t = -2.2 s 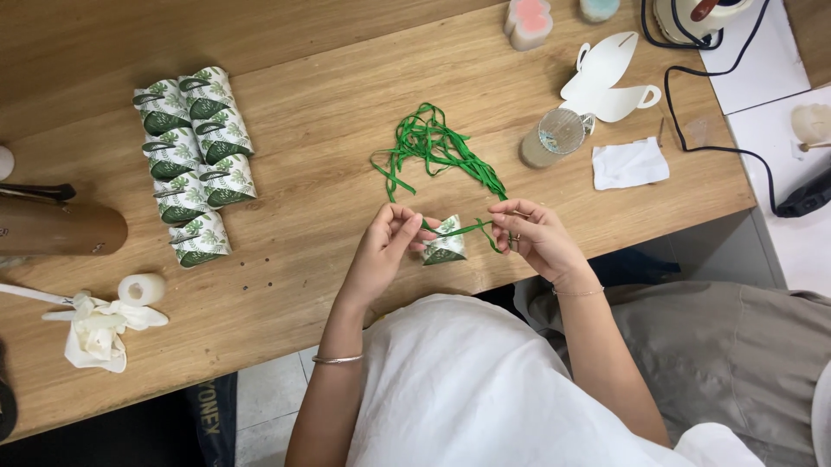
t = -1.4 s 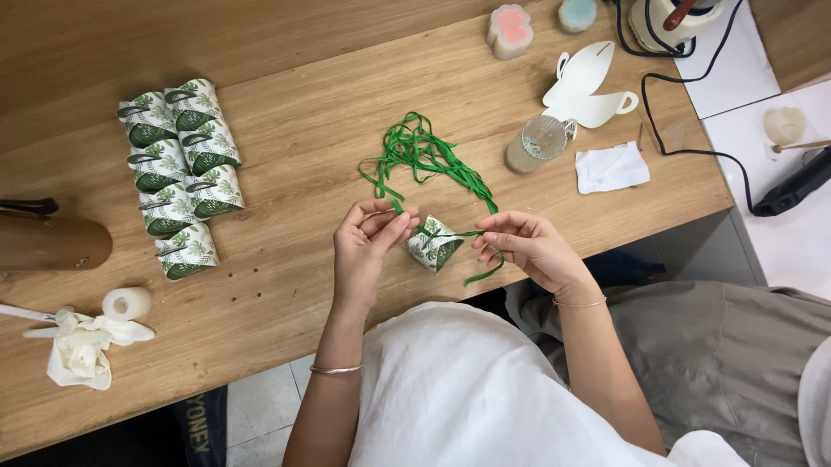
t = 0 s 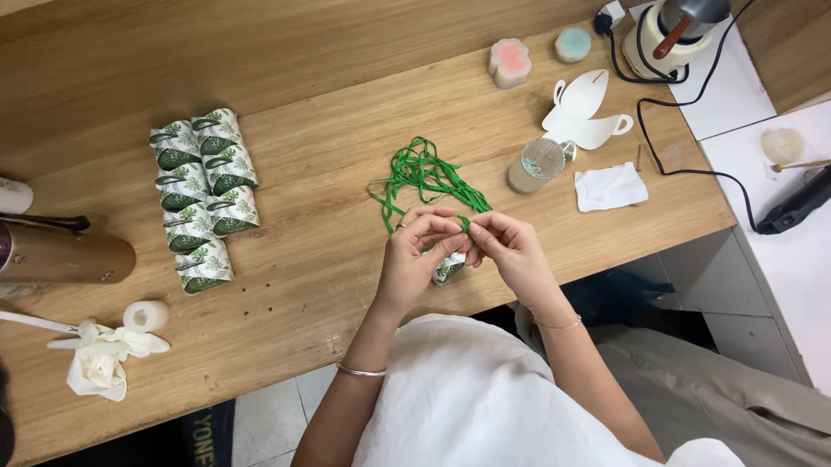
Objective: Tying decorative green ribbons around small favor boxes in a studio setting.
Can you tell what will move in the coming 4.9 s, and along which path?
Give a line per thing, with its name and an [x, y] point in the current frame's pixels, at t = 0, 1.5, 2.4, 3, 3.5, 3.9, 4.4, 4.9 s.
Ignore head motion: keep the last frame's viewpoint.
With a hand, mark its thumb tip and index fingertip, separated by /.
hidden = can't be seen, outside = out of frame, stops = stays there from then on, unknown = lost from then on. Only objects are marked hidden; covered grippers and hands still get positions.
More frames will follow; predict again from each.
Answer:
green and white leaf-print favor box: [448, 265] [451, 261] [446, 240] [436, 258] [425, 254] stops
green ribbon: [462, 227] [459, 236] [453, 247] [433, 258] [427, 256] stops
left hand: [460, 238]/[457, 230] [453, 239]/[439, 229] [447, 251]/[436, 243] [350, 214]/[339, 210] [333, 243]/[329, 238] [404, 274]/[387, 240] [421, 263]/[415, 245] [413, 258]/[402, 261]
right hand: [475, 228]/[463, 233] [466, 250]/[466, 217] [459, 264]/[462, 269] [531, 310]/[545, 319] [538, 274]/[551, 281] [458, 295]/[467, 247] [433, 261]/[443, 259] [450, 252]/[455, 259]

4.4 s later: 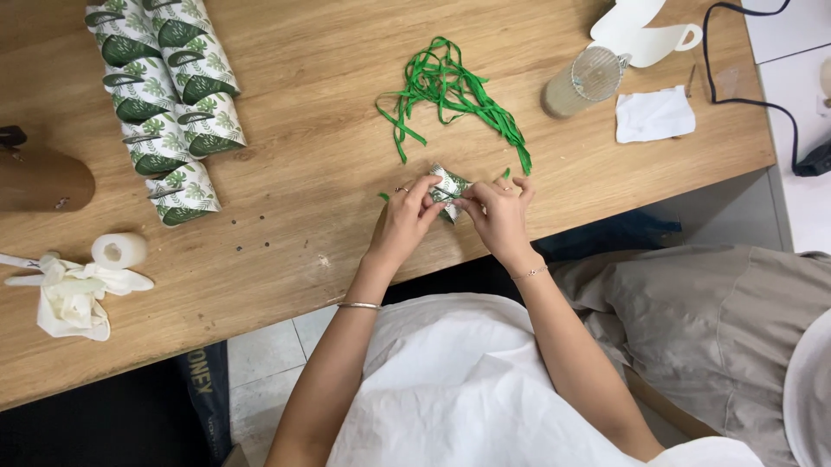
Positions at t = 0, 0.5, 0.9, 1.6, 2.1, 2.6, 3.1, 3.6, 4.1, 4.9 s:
green and white leaf-print favor box: [448, 192] [446, 198] [457, 201] [461, 199] [462, 213] [465, 218] [464, 213] [466, 202] stops
green ribbon: [449, 196] [449, 196] [458, 192] [468, 184] [464, 198] [471, 208] [473, 201] [471, 190] [476, 199] [467, 200]
left hand: [443, 205]/[438, 184] [435, 198]/[422, 201] [434, 187]/[445, 194] [461, 194]/[450, 183] [464, 206]/[462, 190] [457, 197]/[452, 195] [464, 198]/[459, 191] [463, 193]/[463, 198] [465, 189]/[460, 181] [444, 175]/[433, 177]
right hand: [456, 203]/[467, 202] [474, 194]/[479, 202] [486, 184]/[486, 196] [475, 188]/[479, 176] [472, 204]/[477, 187] [458, 214]/[465, 190] [473, 205]/[473, 196] [497, 208]/[502, 204] [488, 208]/[485, 215] [493, 227]/[499, 231]

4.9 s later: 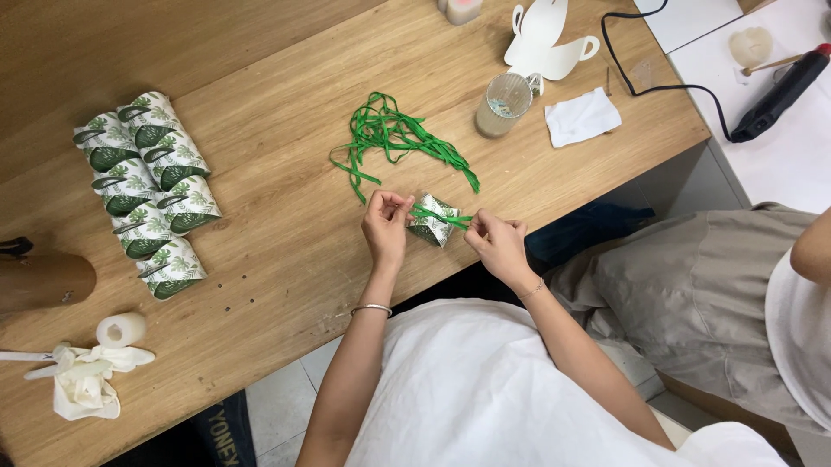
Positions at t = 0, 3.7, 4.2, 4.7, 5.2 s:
green and white leaf-print favor box: [171, 269] [195, 256] [203, 268] [349, 231] [362, 228]
left hand: [411, 198]/[401, 202] [190, 257]/[186, 257] [204, 282]/[191, 284] [339, 245]/[334, 243] [348, 267]/[330, 247]
right hand: [467, 234]/[474, 236] [418, 225]/[427, 212] [367, 166]/[370, 155] [380, 162]/[374, 150] [355, 136]/[352, 131]

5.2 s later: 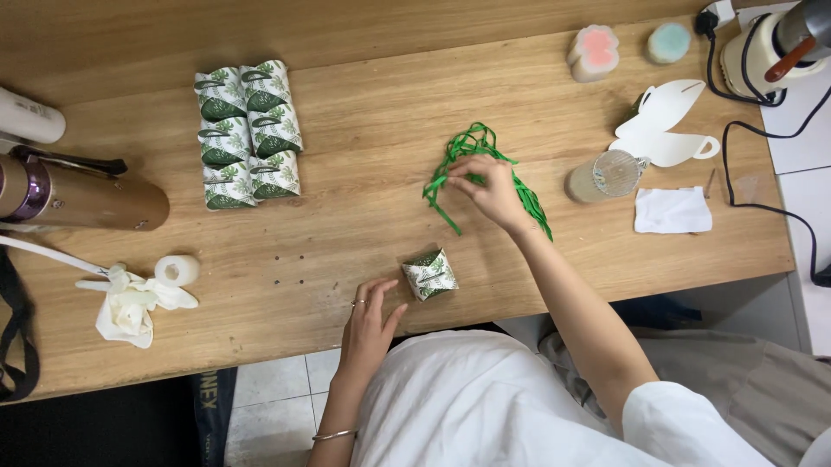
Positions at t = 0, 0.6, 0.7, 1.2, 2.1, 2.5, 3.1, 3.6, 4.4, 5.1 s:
green and white leaf-print favor box: [430, 274] [433, 279] [440, 278] [460, 264] [455, 268] [450, 276] [455, 276] [451, 276] [450, 270] [443, 268]
green ribbon: [443, 188] [584, 273] [593, 283] [464, 272] [462, 277] [449, 278] [463, 276] [467, 265] [467, 246] [447, 259]
left hand: [404, 307]/[394, 281] [434, 281]/[423, 276] [443, 273]/[430, 270] [452, 283]/[452, 266] [441, 278]/[435, 276] [406, 263]/[408, 265] [429, 265]/[431, 247] [436, 259]/[433, 240] [448, 259]/[451, 249] [442, 252]/[429, 239]
right hand: [454, 184]/[452, 178] [637, 245]/[629, 253] [619, 266]/[619, 271] [462, 278]/[467, 272] [462, 287]/[463, 280] [486, 294]/[486, 292] [497, 289]/[483, 276] [491, 271]/[484, 266] [480, 260]/[474, 255] [452, 274]/[457, 252]

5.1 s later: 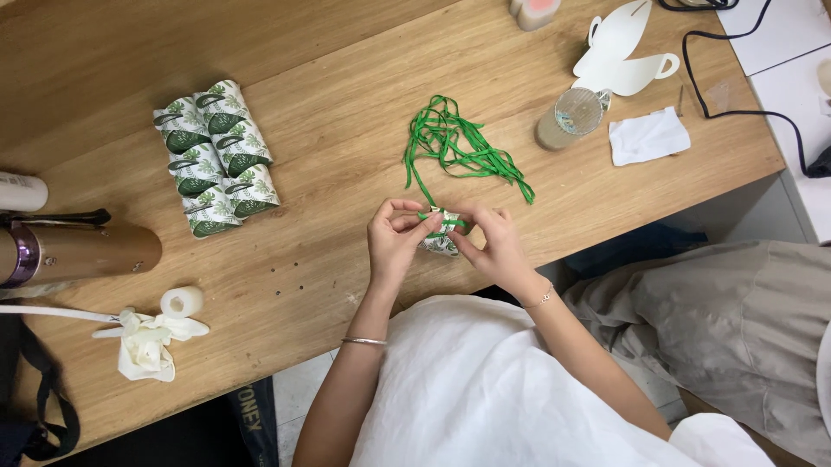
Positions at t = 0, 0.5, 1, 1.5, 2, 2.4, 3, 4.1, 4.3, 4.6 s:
green and white leaf-print favor box: [441, 232] [445, 229] [447, 232] [450, 231] [454, 231] [450, 229] [446, 225] [453, 233] stops
green ribbon: [444, 223] [442, 225] [443, 227] [447, 234] [456, 229] [459, 232] [448, 226] [448, 228] [463, 223] [465, 214]
left hand: [437, 218]/[421, 209] [442, 229]/[433, 222] [443, 230]/[432, 221] [387, 212]/[371, 209] [381, 224]/[371, 229] [384, 235]/[373, 226] [446, 233]/[435, 230] [437, 213]/[447, 212] [447, 209]/[456, 205] [456, 216]/[458, 206]
right hand: [452, 236]/[451, 213] [451, 234]/[453, 229] [451, 240]/[461, 238] [515, 254]/[526, 259] [526, 237]/[540, 244] [524, 236]/[538, 234] [461, 239]/[465, 231] [471, 224]/[463, 224] [479, 210]/[473, 215] [480, 214]/[476, 211]

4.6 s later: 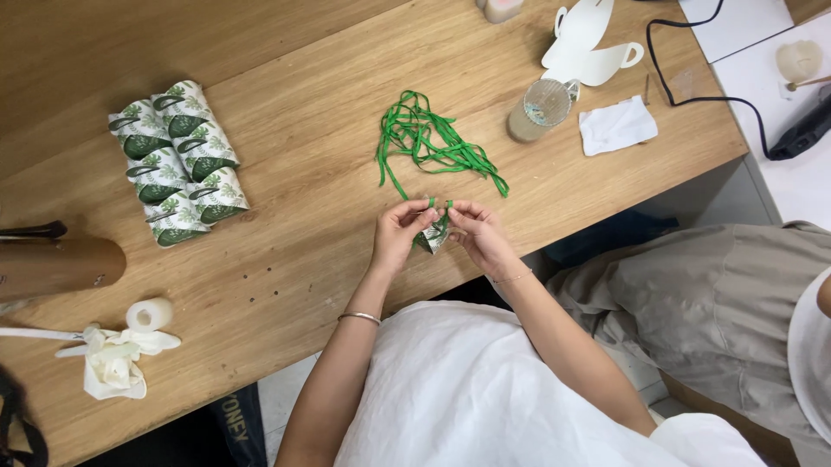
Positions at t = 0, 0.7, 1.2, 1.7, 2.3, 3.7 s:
green and white leaf-print favor box: [434, 232] [433, 229] [446, 229] [464, 210] [461, 210] [459, 220]
green ribbon: [439, 210] [437, 216] [445, 207] [458, 201] [462, 209] [459, 217]
left hand: [430, 213]/[432, 202] [438, 225]/[432, 203] [442, 211]/[439, 210] [457, 202]/[450, 198] [451, 210]/[455, 214] [445, 238]/[432, 229]
right hand: [454, 209]/[450, 207] [446, 220]/[451, 205] [450, 217]/[459, 199] [469, 199]/[463, 197] [475, 214]/[471, 212] [487, 207]/[486, 191]

